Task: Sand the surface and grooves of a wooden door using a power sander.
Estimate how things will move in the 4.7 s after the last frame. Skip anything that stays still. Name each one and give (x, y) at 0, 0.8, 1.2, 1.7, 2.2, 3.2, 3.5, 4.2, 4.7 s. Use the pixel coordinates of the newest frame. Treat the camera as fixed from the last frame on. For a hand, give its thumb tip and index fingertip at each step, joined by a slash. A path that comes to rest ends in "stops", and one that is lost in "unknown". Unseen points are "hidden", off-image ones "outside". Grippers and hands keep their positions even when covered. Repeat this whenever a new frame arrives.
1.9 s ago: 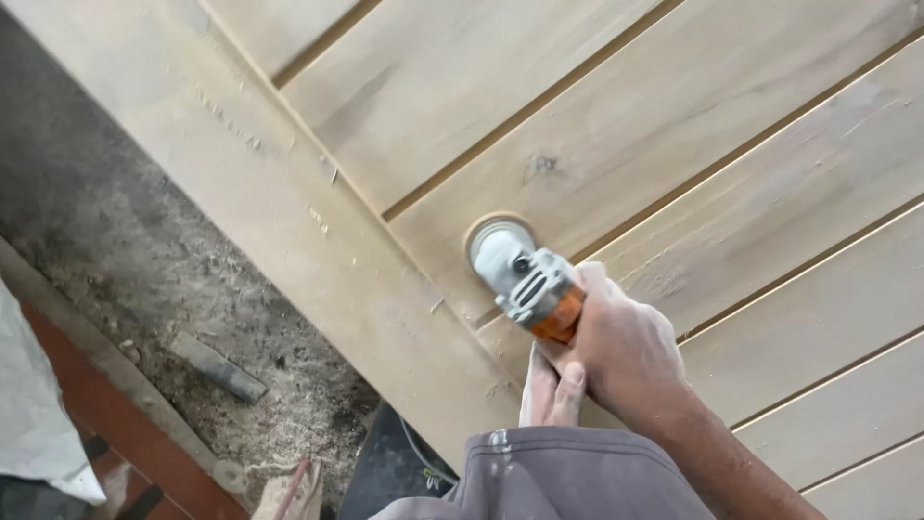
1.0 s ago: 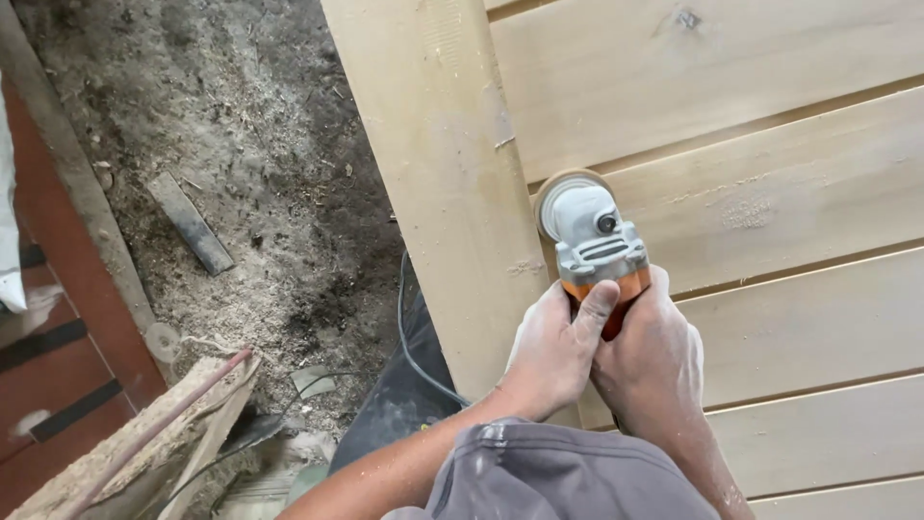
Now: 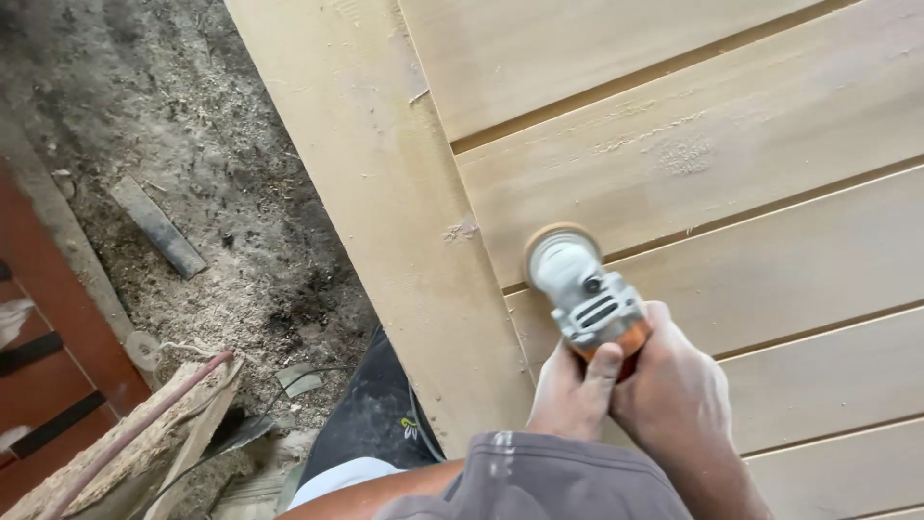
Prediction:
orange and gray power sander: (606, 329) (733, 330) (824, 292) (691, 292) (734, 266) (633, 308) (669, 320) (747, 310) (876, 298)
left hand: (616, 350)/(611, 324) (755, 345)/(735, 308) (868, 306)/(857, 298) (709, 305)/(705, 285) (747, 277)/(738, 260) (638, 329)/(645, 307) (679, 334)/(685, 309) (780, 321)/(767, 295) (923, 300)/(900, 289)
right hand: (593, 340)/(638, 317) (717, 345)/(754, 320) (792, 313)/(836, 286) (682, 307)/(718, 290) (706, 298)/(752, 276) (623, 334)/(663, 307) (651, 343)/(692, 317) (725, 334)/(765, 315) (835, 318)/(880, 305)

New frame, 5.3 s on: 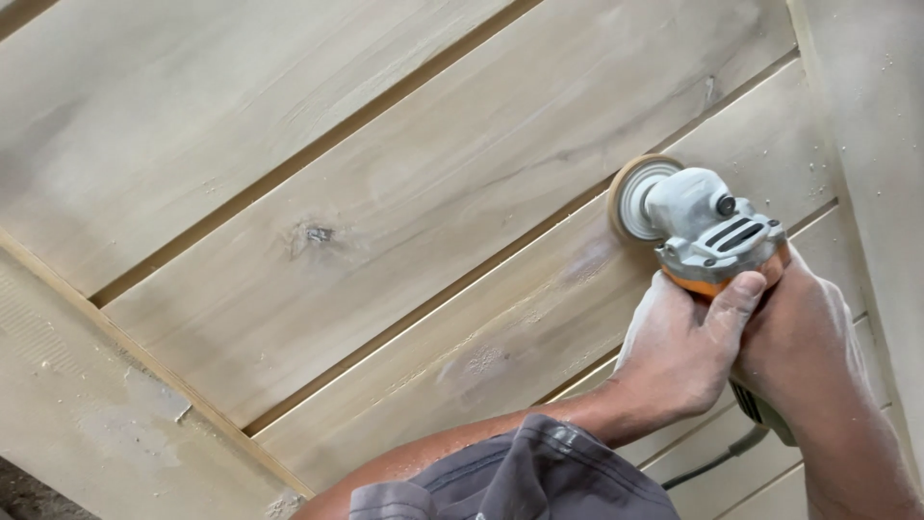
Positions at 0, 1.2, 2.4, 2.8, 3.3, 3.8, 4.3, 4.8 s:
orange and gray power sander: (725, 266) (428, 420) (593, 347) (642, 326) (689, 303) (781, 244) (759, 242) (756, 249)
left hand: (754, 275)/(748, 260) (418, 457)/(451, 396) (598, 372)/(608, 337) (650, 350)/(655, 325) (716, 320)/(730, 321) (838, 249)/(794, 305) (801, 276)/(787, 273) (805, 260)/(743, 310)
right hand: (700, 294)/(736, 252) (430, 455)/(453, 405) (592, 368)/(622, 333) (638, 351)/(668, 320) (675, 328)/(706, 284) (759, 255)/(773, 231) (728, 269)/(756, 234) (735, 256)/(735, 242)

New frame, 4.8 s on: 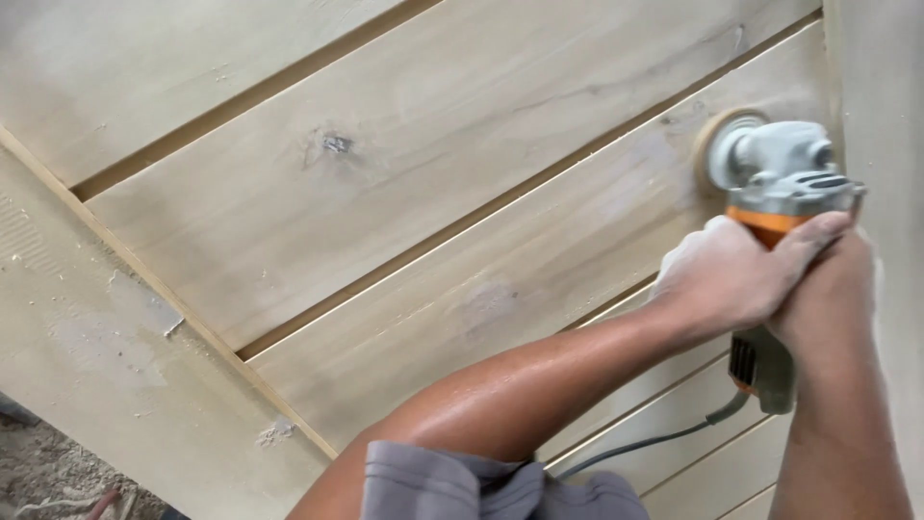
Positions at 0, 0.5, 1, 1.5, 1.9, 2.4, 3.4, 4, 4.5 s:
orange and gray power sander: (783, 217) (739, 219) (736, 209) (496, 343) (413, 377) (536, 337) (544, 343) (618, 392) (629, 354)
left hand: (839, 227)/(760, 277) (793, 233)/(745, 249) (782, 216)/(728, 251) (503, 377)/(521, 329) (409, 416)/(455, 365) (531, 371)/(527, 319) (548, 381)/(546, 335) (630, 438)/(624, 379) (644, 392)/(639, 350)
right hand: (761, 223)/(758, 211) (736, 228)/(740, 201) (703, 220)/(711, 201) (495, 357)/(520, 325) (407, 397)/(430, 352) (532, 343)/(561, 304) (533, 357)/(564, 332) (591, 401)/(634, 385) (613, 370)/(649, 339)

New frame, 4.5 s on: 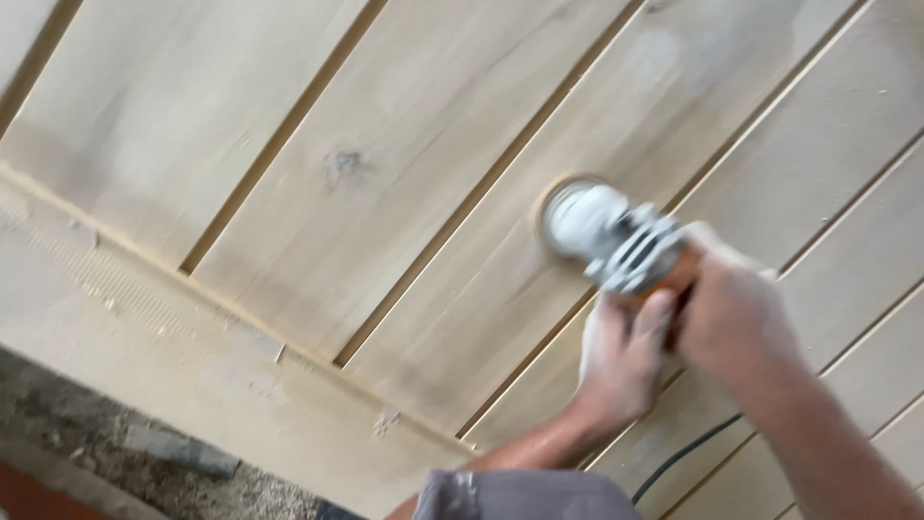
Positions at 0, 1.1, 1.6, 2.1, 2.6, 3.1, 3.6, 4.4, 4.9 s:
orange and gray power sander: (650, 269) (877, 122) (815, 143) outside outside (914, 113) (896, 34) (915, 80) (902, 78)
left hand: (662, 293)/(660, 264) outside/(859, 177) (919, 125)/(833, 141) outside/(902, 144) outside/(848, 87) outside/(871, 200) outside/(849, 145) outside/(875, 151) outside/(872, 145)
right hand: (641, 291)/(672, 252) (823, 158)/(878, 128) (801, 150)/(820, 128) outside (869, 6)/(882, 31) (853, 151)/(892, 152) (835, 89)/(861, 96) (852, 127)/(888, 115) (840, 124)/(863, 118)

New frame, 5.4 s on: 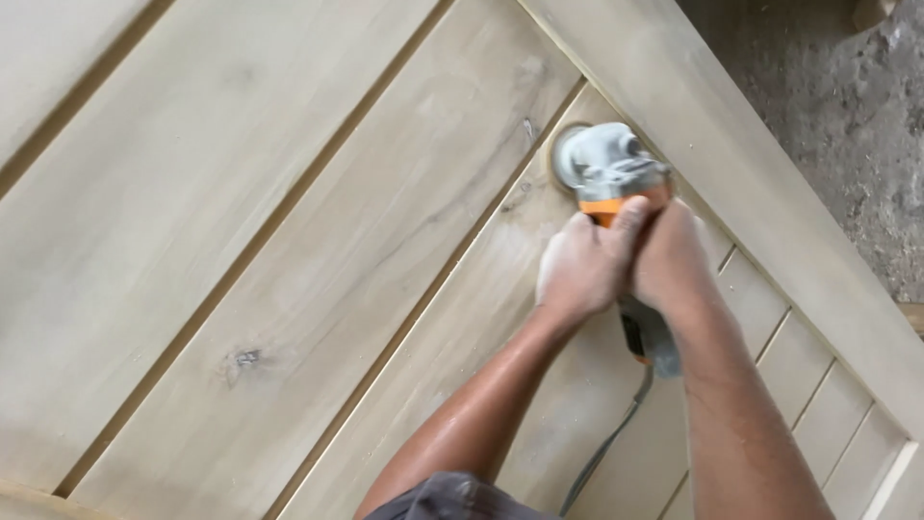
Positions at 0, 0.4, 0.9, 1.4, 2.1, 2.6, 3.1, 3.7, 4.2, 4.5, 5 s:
orange and gray power sander: (621, 199) (631, 249) (610, 270) (620, 296) (549, 453) (346, 509) outside outside outside outside (396, 461)
left hand: (647, 205)/(622, 245) (650, 253)/(622, 287) (622, 271)/(603, 285) (636, 310)/(612, 309) (545, 474)/(549, 434) outside/(375, 495) outside outside outside outside (377, 498)/(425, 463)
right hand: (601, 228)/(618, 217) (602, 276)/(618, 265) (575, 298)/(606, 275) (598, 321)/(617, 297) (554, 476)/(570, 427) outside/(376, 484) outside/(323, 507) outside outside outside (386, 491)/(411, 436)

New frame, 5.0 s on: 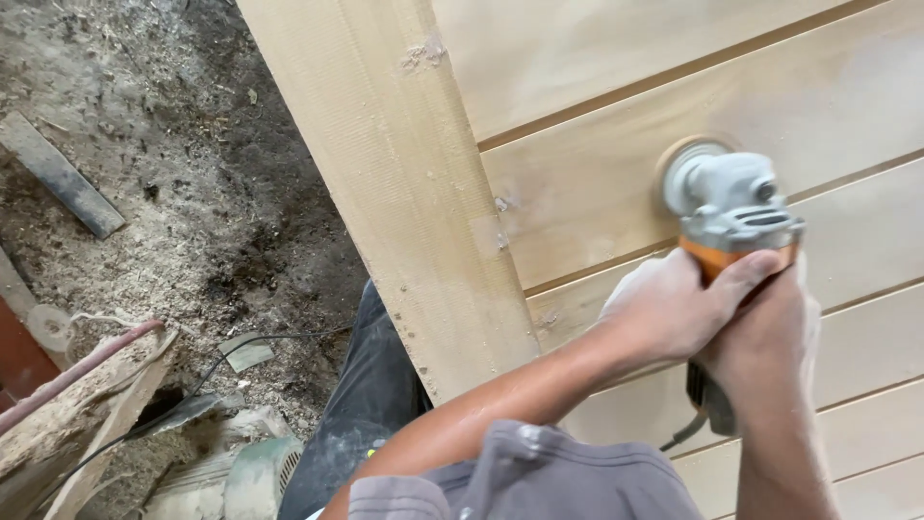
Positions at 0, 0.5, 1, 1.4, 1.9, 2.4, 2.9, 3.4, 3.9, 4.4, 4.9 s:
orange and gray power sander: (736, 248) (655, 287) (585, 269) (593, 240) (606, 241) (821, 169) (679, 241) (664, 259) (749, 283) (640, 326) (756, 290)
left hand: (775, 258)/(740, 270) (675, 291)/(656, 298) (594, 286)/(599, 284) (604, 251)/(606, 252) (622, 253)/(619, 255) (875, 166)/(785, 239) (708, 248)/(694, 256) (692, 270)/(672, 268) (776, 299)/(743, 287) (660, 352)/(664, 338) (794, 303)/(762, 295)
right hand: (688, 269)/(745, 239) (634, 308)/(677, 288) (571, 293)/(612, 269) (579, 267)/(625, 243) (594, 264)/(636, 243) (762, 188)/(791, 169) (664, 263)/(704, 246) (660, 277)/(700, 241) (714, 300)/(764, 279) (632, 350)/(660, 312) (739, 308)/(774, 289)

